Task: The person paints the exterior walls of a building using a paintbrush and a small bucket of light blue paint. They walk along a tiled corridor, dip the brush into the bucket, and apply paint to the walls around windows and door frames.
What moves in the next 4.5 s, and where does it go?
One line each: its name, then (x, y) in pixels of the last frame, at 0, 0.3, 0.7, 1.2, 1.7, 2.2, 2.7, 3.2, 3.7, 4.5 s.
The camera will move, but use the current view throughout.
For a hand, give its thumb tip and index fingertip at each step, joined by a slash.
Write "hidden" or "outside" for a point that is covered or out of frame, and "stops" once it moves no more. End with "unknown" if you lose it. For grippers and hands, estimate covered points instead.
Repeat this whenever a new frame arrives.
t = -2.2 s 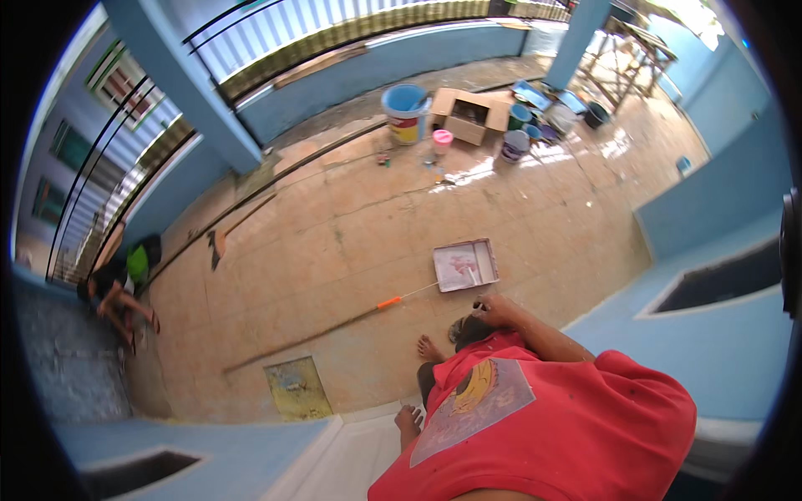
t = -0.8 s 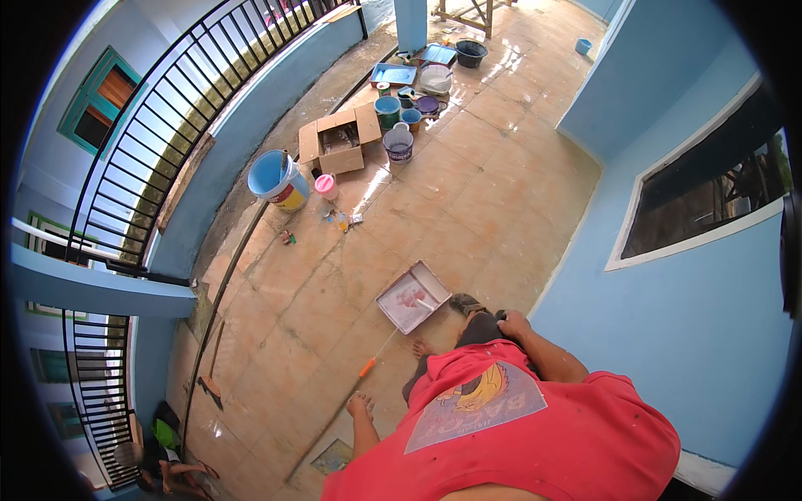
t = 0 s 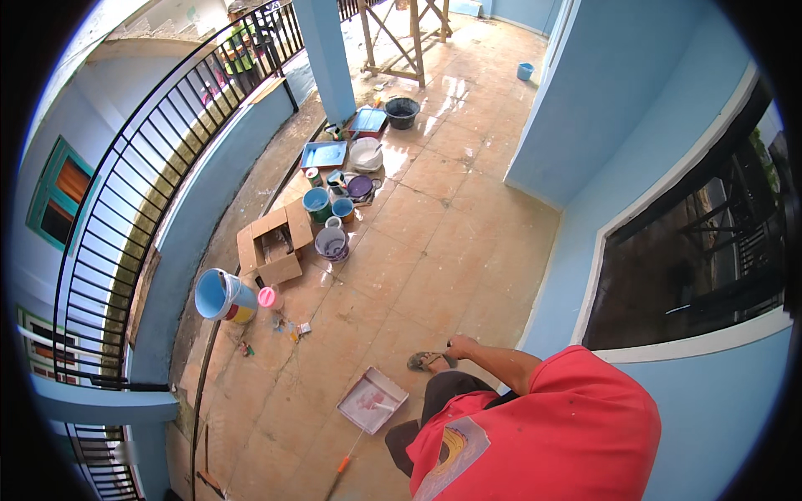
left hand: (407, 466)/(411, 466) (379, 461)/(384, 459) (392, 465)/(398, 463) (405, 475)/(410, 476) (361, 453)/(361, 453) (402, 380)/(398, 382) (378, 320)/(379, 325) (330, 219)/(328, 227) (406, 230)/(408, 239) (344, 194)/(341, 202)
right hand: (449, 353)/(450, 349) (464, 337)/(466, 335) (432, 355)/(437, 352) (450, 372)/(453, 368) (485, 353)/(486, 349) (510, 274)/(509, 276) (480, 239)/(481, 243) (453, 176)/(454, 180) (443, 137)/(446, 141) (348, 193)/(358, 194)

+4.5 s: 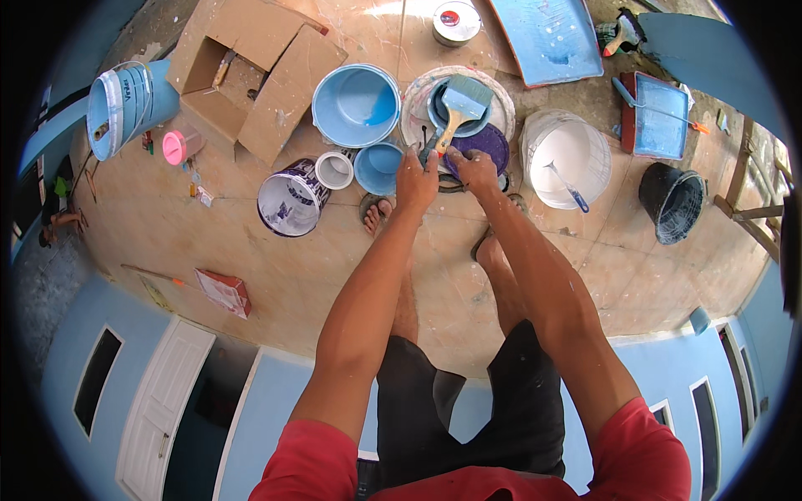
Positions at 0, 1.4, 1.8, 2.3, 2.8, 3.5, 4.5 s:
small blue paint bucket with handle: (380, 168) (359, 218) (480, 352) (660, 498) (655, 491) (721, 430) (758, 371)
wide paintbrush with red-tipped wooden handle: (460, 110) (507, 226) (632, 456) hidden outside hidden hidden
left hand: (428, 155)/(410, 147) (395, 281)/(389, 270) (451, 451)/(445, 430) outside outside (722, 446)/(725, 435) (760, 378)/(761, 370)
right hand: (445, 150)/(457, 161) (521, 277)/(520, 268) (610, 453)/(608, 435) outside outside (727, 448)/(725, 445) (747, 395)/(749, 390)

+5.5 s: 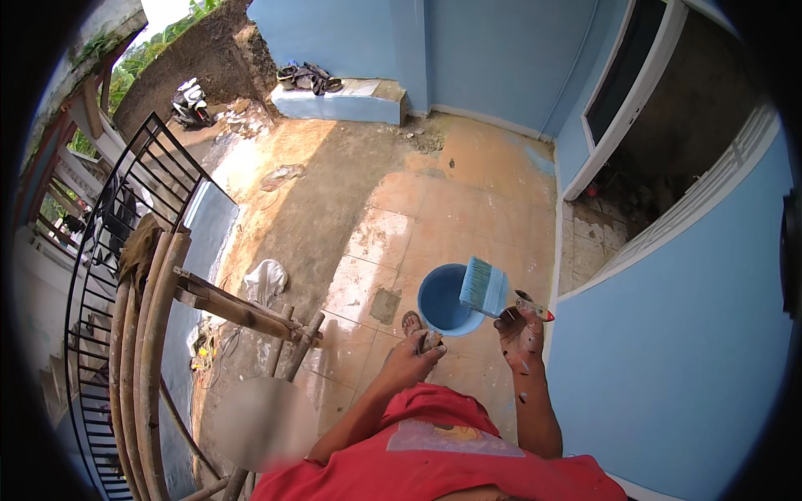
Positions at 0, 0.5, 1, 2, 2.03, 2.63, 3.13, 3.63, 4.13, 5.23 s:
small blue paint bucket with handle: (450, 299) (452, 130) (445, 60) (415, 18) (415, 18) (415, 23) stops
wide paintbrush with red-tipped wooden handle: (499, 296) (501, 129) (471, 56) outside outside outside outside outside (413, 10) (426, 24)
left hand: (442, 349)/(436, 350) (448, 155)/(443, 162) (445, 73)/(442, 78) (417, 25)/(415, 29) (417, 25)/(415, 29) (418, 29)/(416, 34) stops
right hand: (524, 305)/(518, 293) (517, 136)/(513, 134) (482, 59)/(478, 58) outside outside outside outside outside (413, 10)/(416, 9) (432, 21)/(432, 23)

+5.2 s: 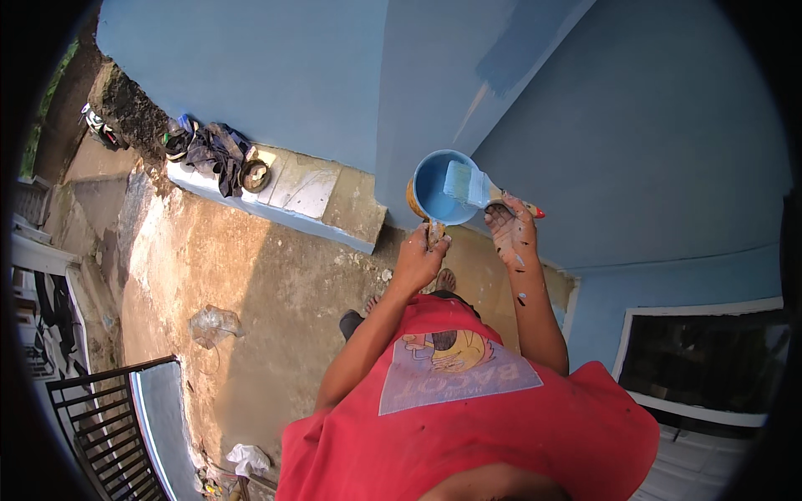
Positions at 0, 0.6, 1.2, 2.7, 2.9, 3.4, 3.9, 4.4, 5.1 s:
small blue paint bucket with handle: (444, 188) (441, 178) (417, 193) (401, 201) (395, 208) (389, 205) (415, 202) (407, 201) (424, 203)
wide paintbrush with red-tipped wooden handle: (486, 192) (516, 93) (535, 74) (468, 150) (470, 166) (478, 142) (577, 62) hidden hidden
left hand: (446, 238)/(432, 228) (446, 225)/(440, 224) (426, 238)/(419, 237) (413, 243)/(405, 243) (406, 249)/(400, 250) (403, 247)/(398, 253) (418, 247)/(414, 249) (414, 247)/(409, 250) (425, 251)/(420, 251)
right hand: (507, 194)/(504, 195) (525, 111)/(530, 103) (533, 92)/(538, 83) (472, 162)/(472, 153) (467, 177)/(467, 168) (486, 149)/(489, 139) unknown

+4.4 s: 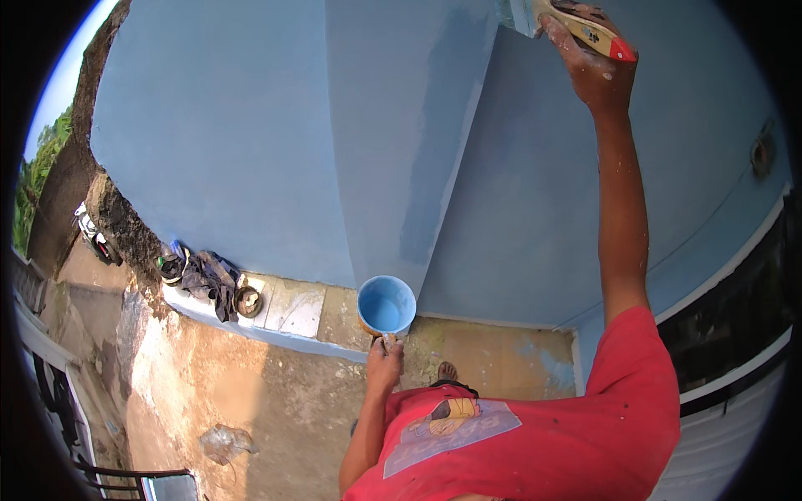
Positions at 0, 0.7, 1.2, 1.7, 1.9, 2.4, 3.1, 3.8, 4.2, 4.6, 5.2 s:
small blue paint bucket with handle: (386, 306) (400, 305) (393, 305) (435, 311) (464, 325) (530, 342) (587, 333) (631, 324) (635, 308) (650, 294) (652, 272)
wide paintbrush with red-tipped wooden handle: (551, 15) outside outside (482, 302) (501, 326) (543, 340) (621, 332) (645, 332) (645, 318) (661, 305) (739, 170)
left hand: (400, 344)/(397, 347) (410, 345)/(407, 346) (402, 347)/(400, 349) (430, 357)/(424, 355) (451, 366)/(443, 362) (510, 376)/(501, 371) (574, 357)/(567, 356) (613, 325)/(608, 331) (620, 318)/(613, 320) (639, 307)/(633, 308) (645, 291)/(638, 294)
right hand: (536, 36)/(546, 20) outside outside (482, 314)/(491, 300) (496, 334)/(508, 328) (533, 344)/(543, 345) (621, 331)/(623, 335) (649, 332)/(645, 335) (652, 328)/(648, 327) (666, 319)/(665, 315) (744, 181)/(742, 179)

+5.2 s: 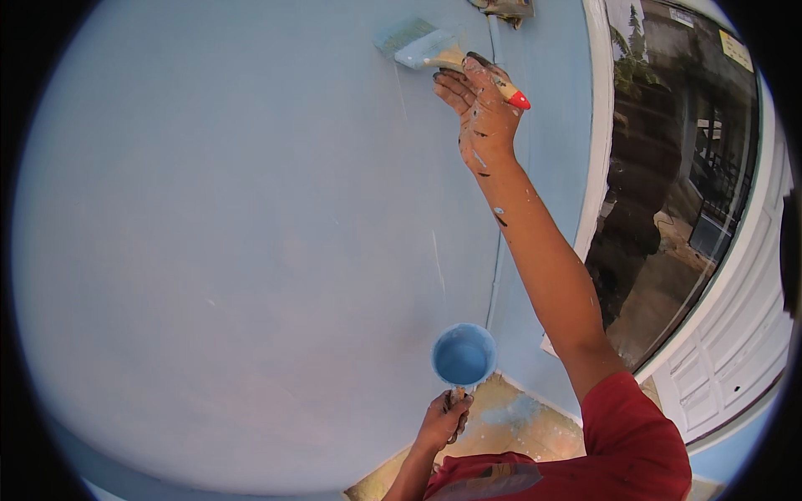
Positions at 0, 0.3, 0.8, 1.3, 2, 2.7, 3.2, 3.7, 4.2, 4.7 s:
small blue paint bucket with handle: (464, 356) (453, 368) (455, 366) (474, 359) (462, 365) (450, 372) (440, 383) (445, 378) stops
wide paintbrush with red-tipped wooden handle: (445, 56) (472, 89) (483, 199) hidden hidden (336, 160) (443, 266) (462, 298) (443, 265) (472, 364)
left hand: (470, 397)/(465, 405) (464, 407)/(459, 413) (468, 404)/(463, 411) (480, 397)/(474, 406) (471, 403)/(465, 413) (468, 406)/(462, 412) (461, 412)/(459, 420) (463, 409)/(460, 416) (465, 414)/(462, 420) (464, 417)/(456, 423)
right hand: (472, 62)/(469, 62) (502, 96)/(500, 96) (503, 187)/(503, 190) unknown

